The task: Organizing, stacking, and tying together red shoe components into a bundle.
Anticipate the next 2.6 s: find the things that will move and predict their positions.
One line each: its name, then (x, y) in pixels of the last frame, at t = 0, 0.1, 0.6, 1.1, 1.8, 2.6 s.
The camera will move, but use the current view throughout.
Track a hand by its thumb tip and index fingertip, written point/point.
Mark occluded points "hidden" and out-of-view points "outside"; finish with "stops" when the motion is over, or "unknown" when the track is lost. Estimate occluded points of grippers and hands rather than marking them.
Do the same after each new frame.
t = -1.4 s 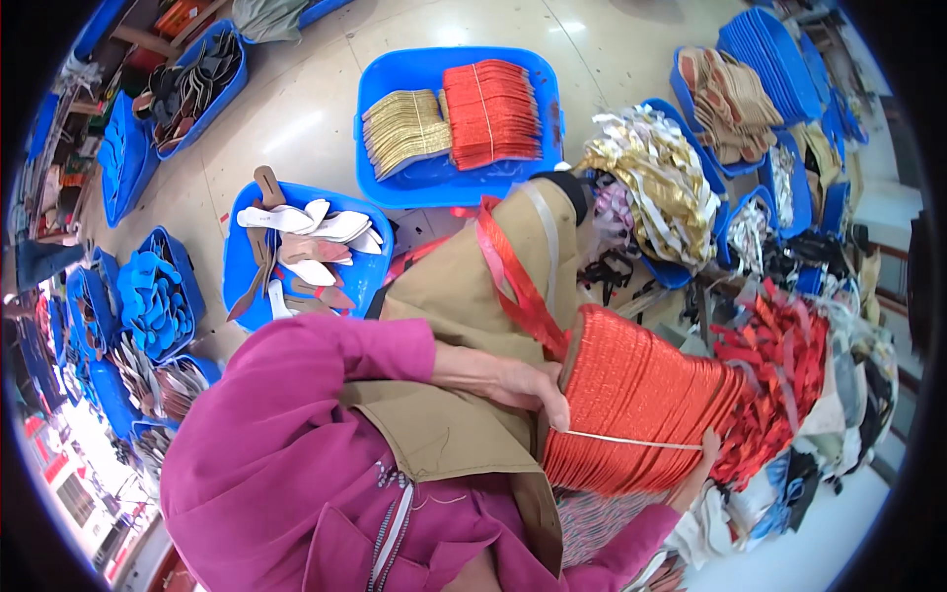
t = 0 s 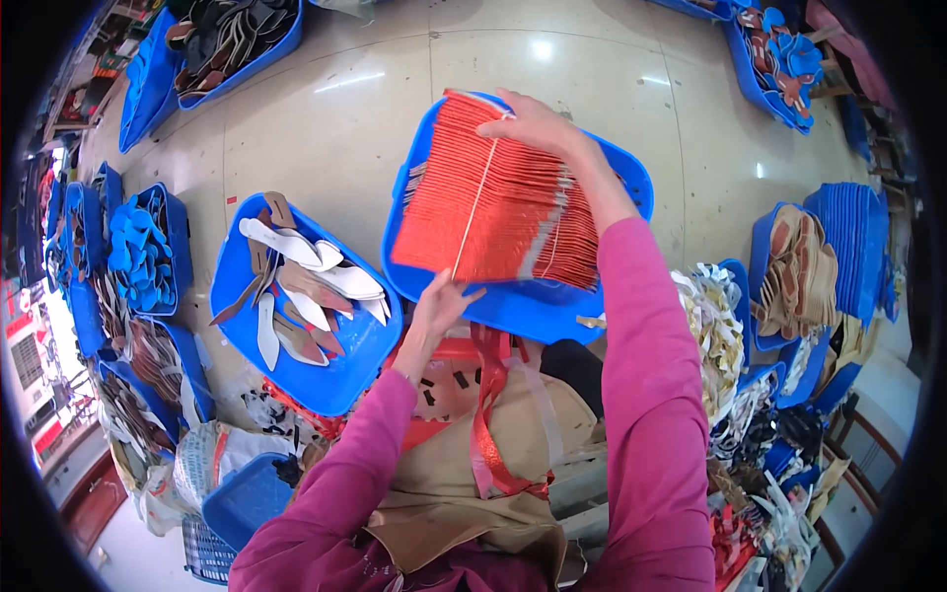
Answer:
long red fabric strip: (484, 417) (484, 417) (484, 417) (460, 442) (532, 535) outside
left hand: (447, 276)/(454, 262) (467, 260)/(468, 254) (480, 314)/(476, 294) (453, 362)/(458, 351) (560, 491)/(587, 470) outside
right hand: (486, 129)/(502, 102) (500, 152)/(511, 118) (590, 432)/(592, 418) (513, 455)/(514, 442) (509, 527)/(526, 515) outside

